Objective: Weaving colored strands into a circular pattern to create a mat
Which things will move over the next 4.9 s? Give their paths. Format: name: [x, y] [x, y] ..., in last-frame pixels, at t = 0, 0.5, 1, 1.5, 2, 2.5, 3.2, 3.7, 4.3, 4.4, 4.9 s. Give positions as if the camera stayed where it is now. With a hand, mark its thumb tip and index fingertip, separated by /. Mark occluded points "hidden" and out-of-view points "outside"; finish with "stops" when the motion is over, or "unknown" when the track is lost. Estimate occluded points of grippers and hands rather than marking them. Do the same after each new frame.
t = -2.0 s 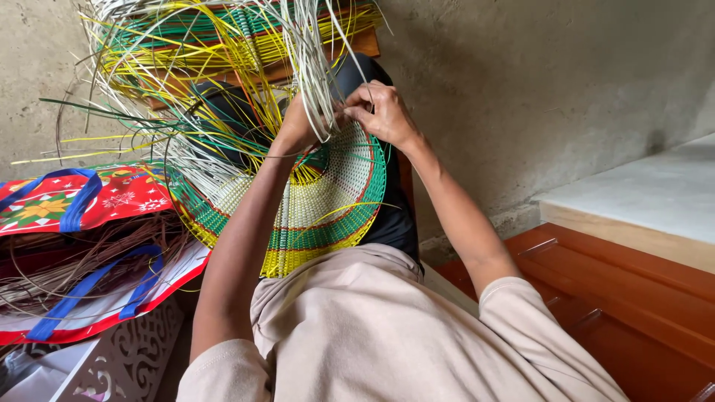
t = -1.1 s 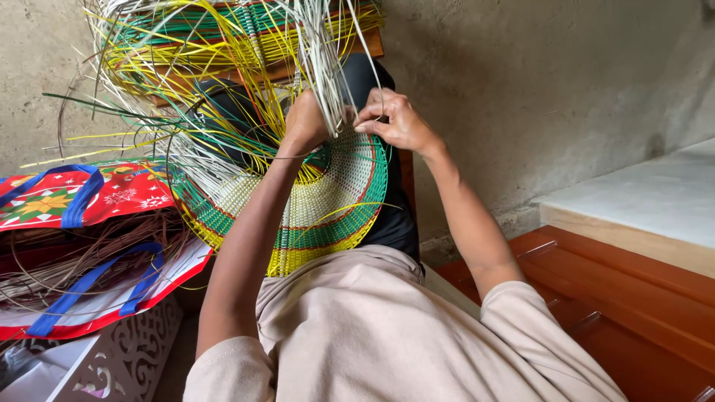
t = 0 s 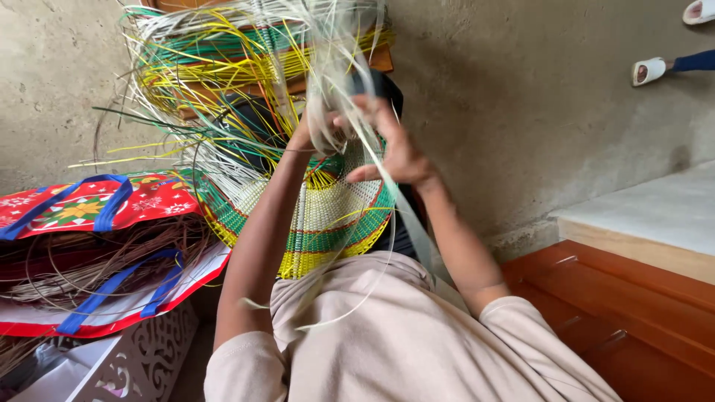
circular woven mat: [318, 212] [316, 213] [328, 204] [328, 204] [328, 204] [328, 204] [332, 205] [339, 205] [336, 198] [336, 200] [356, 191]
bundle of white strands: [330, 78] [323, 72] [387, 74] [421, 58] [373, 115] [347, 109] [334, 97] [339, 94] [326, 80] [319, 71] [318, 62]
left hand: [356, 116]/[353, 117] [355, 66]/[353, 67] [353, 79]/[336, 66] [380, 41]/[379, 17] outside/[301, 27] outside/[281, 8] [366, 123]/[361, 129] [374, 118]/[363, 131] [278, 13]/[284, 19] outside [405, 107]/[399, 106]
right hand: [343, 189]/[348, 100] [318, 154]/[325, 141] [424, 138]/[427, 150] [426, 161]/[428, 162] [446, 197]/[441, 212] [450, 194]/[446, 205] [377, 126]/[371, 131] [380, 132]/[375, 134] [392, 135]/[389, 134] [399, 137]/[395, 134] [409, 138]/[406, 129]

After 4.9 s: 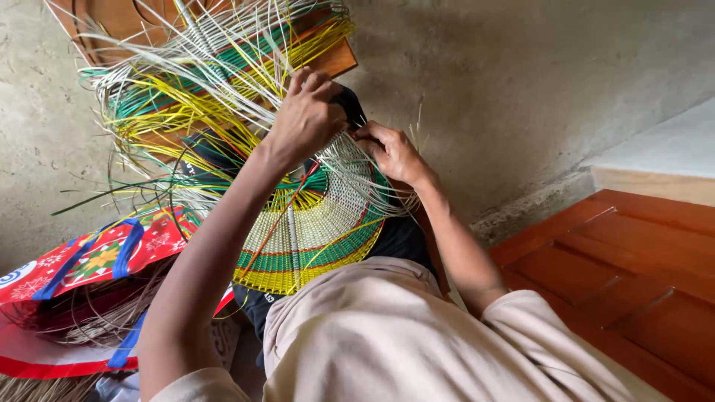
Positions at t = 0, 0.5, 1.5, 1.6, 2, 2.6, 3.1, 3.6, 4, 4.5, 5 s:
circular woven mat: [302, 229] [307, 226] [298, 231] [297, 231] [294, 228] [291, 229] [288, 232] [291, 232] [286, 239] [289, 238] [278, 248]
bundle of white strands: [240, 100] [243, 101] [232, 106] [230, 103] [229, 98] [232, 89] [225, 99] [217, 101] [212, 107] [214, 108] [209, 116]
left hand: [347, 120]/[341, 119] [338, 116]/[323, 118] [330, 125]/[320, 127] [325, 140]/[323, 139] [329, 147]/[334, 138] [320, 127]/[318, 128] [326, 131]/[318, 130] [315, 118]/[313, 113] [333, 133]/[314, 131] [312, 131]/[305, 113] [320, 109]/[336, 111]
right hand: [365, 147]/[359, 139] [359, 142]/[356, 143] [342, 106]/[346, 114] [389, 61]/[378, 68] [365, 98]/[365, 112] [317, 150]/[332, 167] [351, 134]/[329, 134] [335, 125]/[336, 137] [330, 117]/[333, 124] [328, 120]/[328, 130] [284, 153]/[299, 168]

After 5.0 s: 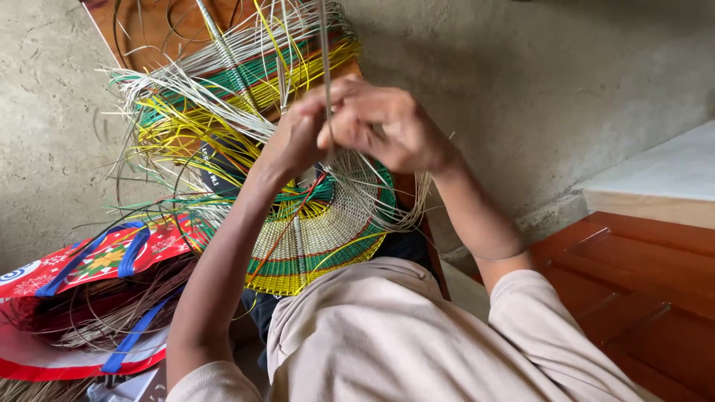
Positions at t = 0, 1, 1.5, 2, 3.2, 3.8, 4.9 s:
circular woven mat: [306, 229] [306, 226] [313, 227] [299, 229] [277, 253] [277, 253] [277, 245]
bundle of white strands: [235, 114] [245, 115] [272, 121] stops
left hand: [346, 108]/[358, 112] [343, 133]/[344, 130] [311, 206]/[314, 208] [244, 282]/[247, 276] [236, 299]/[236, 296] [235, 304]/[235, 300] [241, 285]/[238, 275]
right hand: [326, 133]/[335, 151] [345, 100]/[334, 84] [353, 136]/[345, 129] [351, 136]/[344, 130] [271, 241]/[272, 238] [276, 217]/[285, 219] [242, 267]/[251, 269]

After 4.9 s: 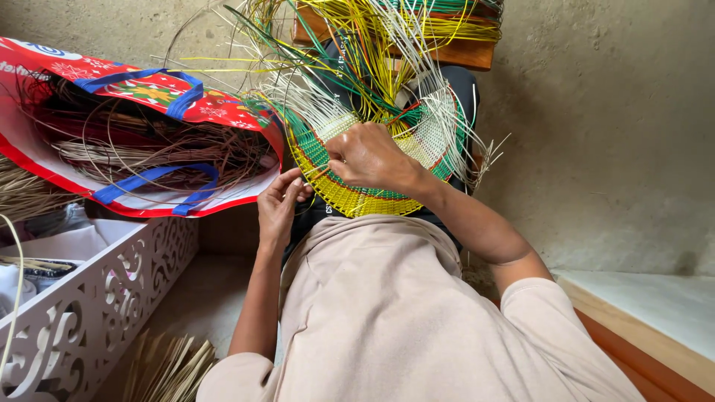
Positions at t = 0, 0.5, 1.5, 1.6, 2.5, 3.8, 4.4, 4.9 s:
circular woven mat: [374, 162] [375, 163] [379, 151] [378, 149] [374, 154] [385, 152] [371, 157] [392, 160]
left hand: [300, 180]/[300, 171] [301, 182]/[300, 171] [305, 181]/[308, 172] [305, 180]/[308, 171] [306, 183]/[310, 173] [274, 190]/[275, 175] [300, 197]/[304, 195] [317, 192]/[321, 186]
right hand: [336, 160]/[344, 167] [330, 162]/[338, 171] [318, 178]/[328, 182] [318, 177]/[326, 182] [316, 191]/[324, 194] [318, 174]/[322, 170] [446, 81]/[432, 67] [474, 101]/[469, 90]

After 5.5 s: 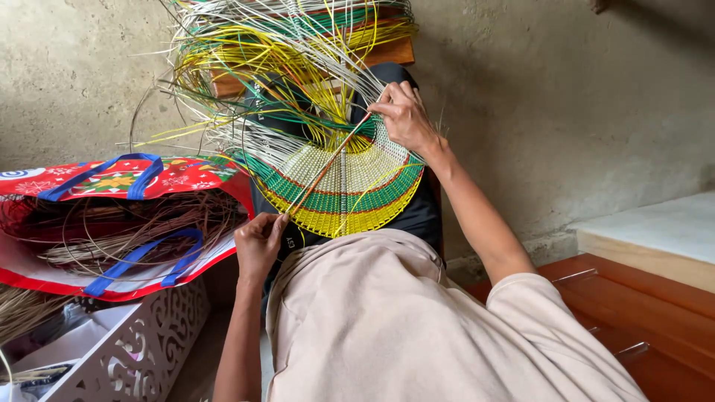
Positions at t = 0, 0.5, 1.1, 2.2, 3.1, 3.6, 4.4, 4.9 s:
left hand: [283, 217]/[285, 223] [280, 225]/[280, 233] [278, 214]/[280, 215] [279, 216]/[273, 205] [277, 221]/[273, 213] [270, 224]/[270, 219] [276, 226]/[271, 223] [266, 222]/[261, 216]
right hand: [384, 113]/[373, 111] [289, 226]/[283, 217] [280, 218]/[282, 219] [286, 200]/[275, 202] [278, 213]/[280, 213] [272, 226]/[270, 218] [269, 217]/[264, 213] [268, 212]/[263, 215]

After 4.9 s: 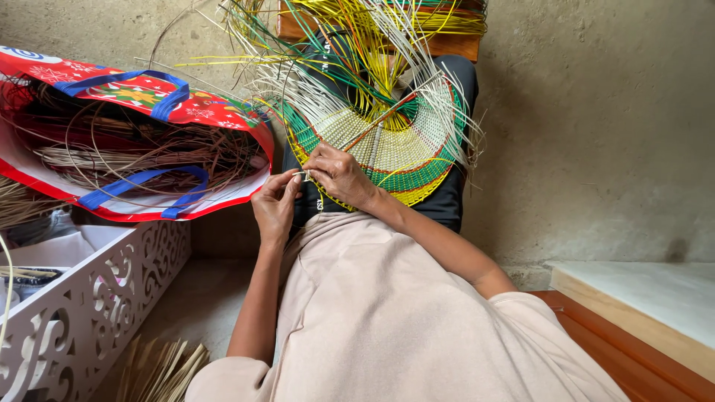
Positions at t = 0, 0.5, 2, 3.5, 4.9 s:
bundle of white strands: [413, 54] [413, 54] [413, 54] [413, 54] [424, 104]
left hand: [299, 179]/[296, 172] [309, 183]/[305, 172] [318, 186]/[309, 174] [303, 185]/[302, 164] [331, 98]/[302, 62]
right hand: [309, 169]/[304, 171] [306, 174]/[311, 174] [333, 182]/[332, 180] [452, 132]/[487, 97] [439, 195]/[439, 173]

